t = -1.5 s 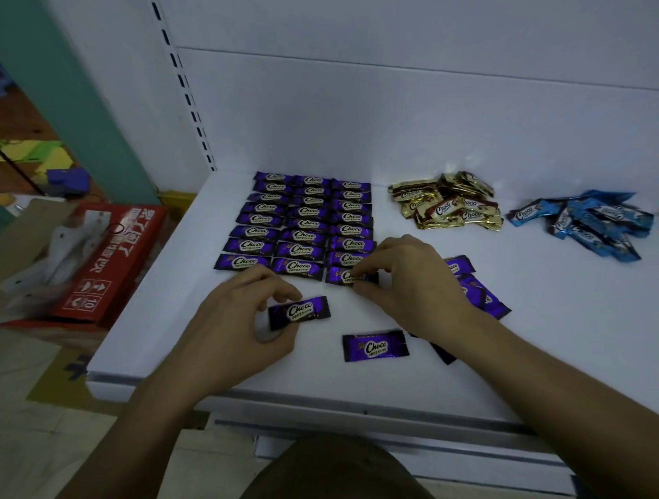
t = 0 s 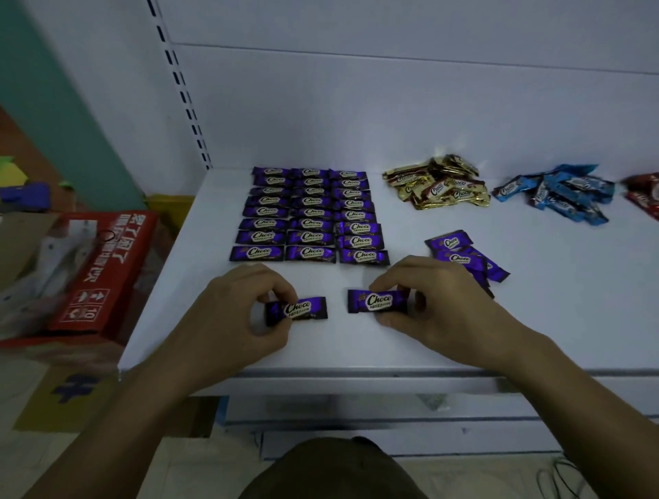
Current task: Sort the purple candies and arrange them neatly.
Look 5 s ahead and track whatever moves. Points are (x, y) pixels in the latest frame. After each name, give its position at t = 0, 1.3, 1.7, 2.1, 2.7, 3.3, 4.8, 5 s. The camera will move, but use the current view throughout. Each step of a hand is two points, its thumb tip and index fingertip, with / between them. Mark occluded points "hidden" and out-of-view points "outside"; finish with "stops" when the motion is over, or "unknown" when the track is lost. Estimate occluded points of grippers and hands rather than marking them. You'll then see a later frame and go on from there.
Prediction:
purple Choco candy: (297, 310) (256, 270) (256, 268) (258, 269) (253, 270) stops
purple Choco candy: (378, 300) (312, 268) stops
purple Choco candy: hidden hidden hidden hidden hidden hidden (354, 272) (322, 287)
purple Choco candy: hidden (461, 258) (461, 258) (461, 258) (461, 258) (490, 254) (408, 262) (387, 280)
left hand: (291, 325)/(295, 303) (249, 282)/(253, 266) (249, 283)/(252, 264) (276, 280)/(279, 265) (401, 258)/(399, 250) (501, 269)/(476, 249) (354, 290)/(365, 259) (327, 292)/(335, 269)
right hand: (379, 317)/(371, 291) (317, 276)/(314, 265) (341, 265)/(336, 252) (374, 265)/(368, 253) (465, 238)/(448, 230) (491, 251)/(480, 241) (405, 278)/(400, 252) (385, 290)/(379, 269)

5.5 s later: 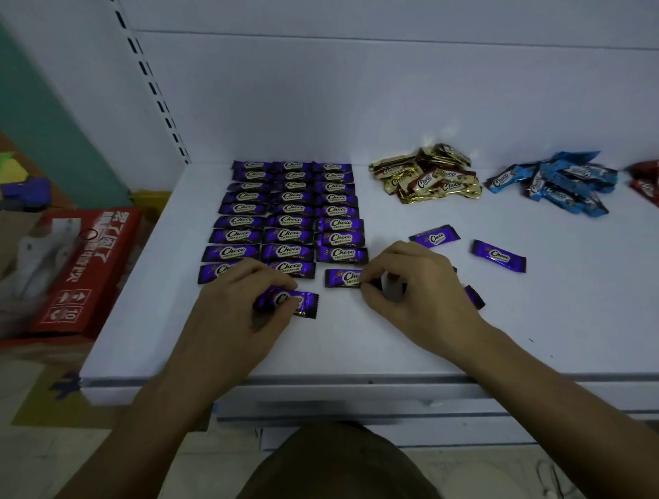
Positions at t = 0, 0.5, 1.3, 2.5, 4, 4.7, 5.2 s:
purple Choco candy: (287, 301) (294, 307) (301, 305) (217, 302) (225, 270) stops
purple Choco candy: (435, 237) (435, 237) (432, 230) (289, 294) (287, 288) stops
purple Choco candy: (444, 269) (444, 269) (444, 269) (444, 269) (429, 265) (424, 265) (396, 272)
purple Choco candy: (423, 293) (423, 293) (423, 293) (423, 293) (423, 293) (429, 290) (360, 296)
left hand: (296, 303)/(293, 285) (297, 321)/(297, 290) (300, 319)/(298, 291) (204, 316)/(207, 302) (296, 299)/(296, 275) (433, 300)/(422, 290) (354, 314)/(342, 296)
right hand: (367, 287)/(364, 280) (360, 283)/(355, 272) (438, 231)/(418, 213) (303, 307)/(299, 297) (409, 267)/(406, 254) (439, 273)/(440, 257) (410, 283)/(409, 273)

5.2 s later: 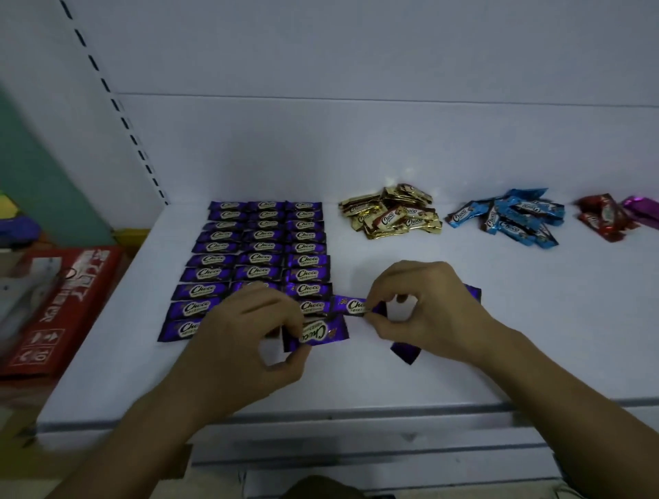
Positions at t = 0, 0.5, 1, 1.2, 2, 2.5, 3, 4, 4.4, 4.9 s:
purple Choco candy: (472, 293) (472, 293) (472, 293) (449, 285) (367, 297) (262, 358) (261, 358) (257, 344) stops
purple Choco candy: (357, 307) (311, 330) stops
purple Choco candy: (316, 332) (247, 360) (253, 356) (254, 355) (250, 360) (181, 372) (174, 371) (179, 355) stops
left hand: (310, 350)/(300, 332) (240, 383)/(241, 363) (244, 380)/(250, 356) (242, 381)/(249, 357) (239, 380)/(245, 357) (170, 386)/(181, 369) (171, 396)/(180, 365) (190, 366)/(185, 349) (188, 368)/(186, 348) (203, 365)/(204, 339)
right hand: (367, 317)/(366, 308) (321, 343)/(318, 331) (331, 329)/(330, 310) (411, 285)/(409, 267) (369, 284)/(353, 268) (253, 377)/(244, 351) (256, 377)/(251, 355) (257, 364)/(255, 351) (255, 360)/(250, 348) (320, 332)/(318, 312)

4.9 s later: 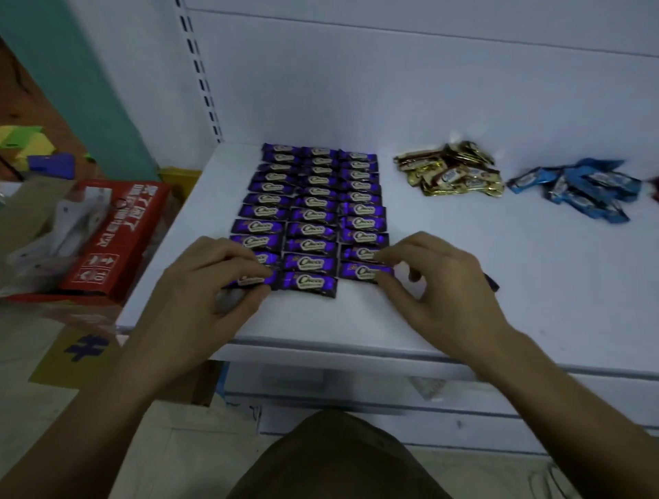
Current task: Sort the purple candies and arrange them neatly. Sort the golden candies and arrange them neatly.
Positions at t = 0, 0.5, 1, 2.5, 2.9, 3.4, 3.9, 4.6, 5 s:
purple Choco candy: (250, 278) (229, 283) stops
purple Choco candy: (490, 283) (473, 293) (381, 296) (367, 293) stops
bunch of golden candies: (450, 170) (450, 170) (450, 170) (450, 170) (450, 170) (450, 170) (457, 179) (542, 253) (512, 259)
left hand: (270, 292)/(267, 270) (353, 273)/(351, 265) (321, 285)/(319, 275) (317, 295)/(317, 280) (321, 298)/(323, 278) (449, 202)/(441, 157) (461, 197)/(432, 169) (547, 282)/(515, 209) (489, 220)/(489, 214)
right hand: (381, 275)/(379, 257) (485, 297)/(464, 278) (390, 313)/(388, 293) (388, 282)/(403, 250) (404, 274)/(411, 237) (506, 190)/(506, 158) (477, 189)/(462, 164) (583, 232)/(540, 211) (555, 230)/(548, 219)

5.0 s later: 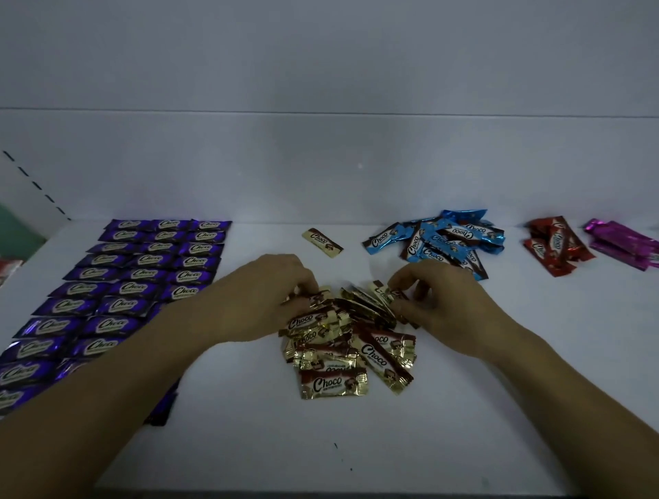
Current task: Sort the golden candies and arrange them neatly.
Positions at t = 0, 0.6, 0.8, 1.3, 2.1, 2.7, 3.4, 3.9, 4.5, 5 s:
golden Choco candy: hidden (308, 298) (310, 296) (282, 275) (257, 232) (272, 228) hidden hidden hidden (272, 226)
golden Choco candy: (389, 292) (404, 264) (384, 260) (345, 245) (287, 234) (303, 228) (309, 227) stops
golden Choco candy: (322, 243) (322, 243) (322, 243) (322, 243) (322, 243) (322, 243) (331, 244) (344, 229) (346, 226) (350, 227)
left hand: (313, 297)/(323, 287) (305, 297)/(303, 290) (307, 294)/(301, 283) (274, 262)/(283, 264) (249, 238)/(259, 239) (254, 248)/(267, 231) (280, 252)/(290, 222) (285, 250)/(296, 227) (277, 245)/(290, 226) (295, 330)/(311, 299)
right hand: (392, 301)/(388, 288) (393, 278)/(404, 258) (370, 268)/(387, 251) (346, 248)/(350, 233) (301, 242)/(295, 239) (313, 243)/(311, 224) (336, 243)/(336, 244) (359, 225)/(349, 230) (357, 228)/(353, 225) (357, 312)/(351, 285)

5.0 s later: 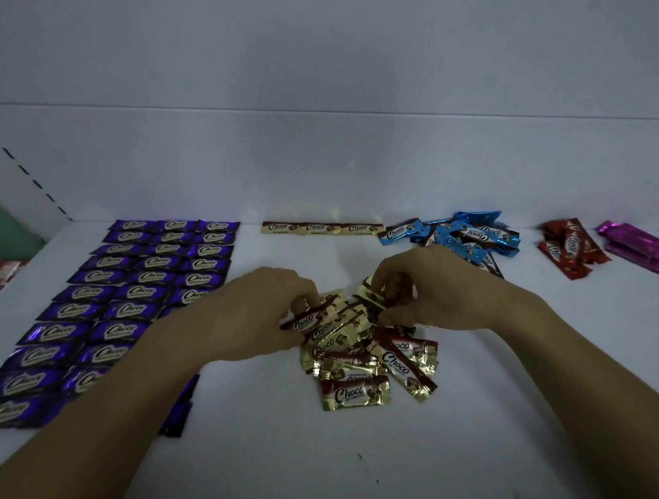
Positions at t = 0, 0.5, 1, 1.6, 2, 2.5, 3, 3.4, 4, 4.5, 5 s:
golden Choco candy: (309, 318) (297, 312) (279, 280) (278, 253) (278, 248) (276, 235) stops
golden Choco candy: (377, 294) (381, 288) (368, 266) (332, 252) (329, 256) (319, 239) stops
golden Choco candy: hidden hidden (319, 301) (319, 301) (319, 301) (319, 301) (319, 301) (319, 301) (311, 308) (304, 320) (298, 283)
golden Choco candy: hidden hidden (318, 314) (318, 314) (318, 314) (318, 314) (318, 314) (318, 314) (325, 314) (338, 295) (367, 259)
left hand: (311, 336)/(326, 303) (291, 326)/(306, 302) (272, 293)/(288, 271) (274, 256)/(281, 251) (280, 276)/(291, 248) (272, 267)/(282, 242) (275, 268)/(283, 244) (278, 273)/(289, 244) (313, 321)/(319, 290) (310, 309)/(307, 308) (286, 272)/(288, 270)
right hand: (376, 317)/(368, 288) (392, 300)/(378, 280) (378, 270)/(368, 253) (328, 254)/(332, 242) (339, 258)/(329, 255) (333, 251)/(319, 246) (333, 251)/(320, 245) (339, 259)/(328, 245) (333, 310)/(334, 302) (361, 276)/(360, 277) (384, 252)/(382, 243)

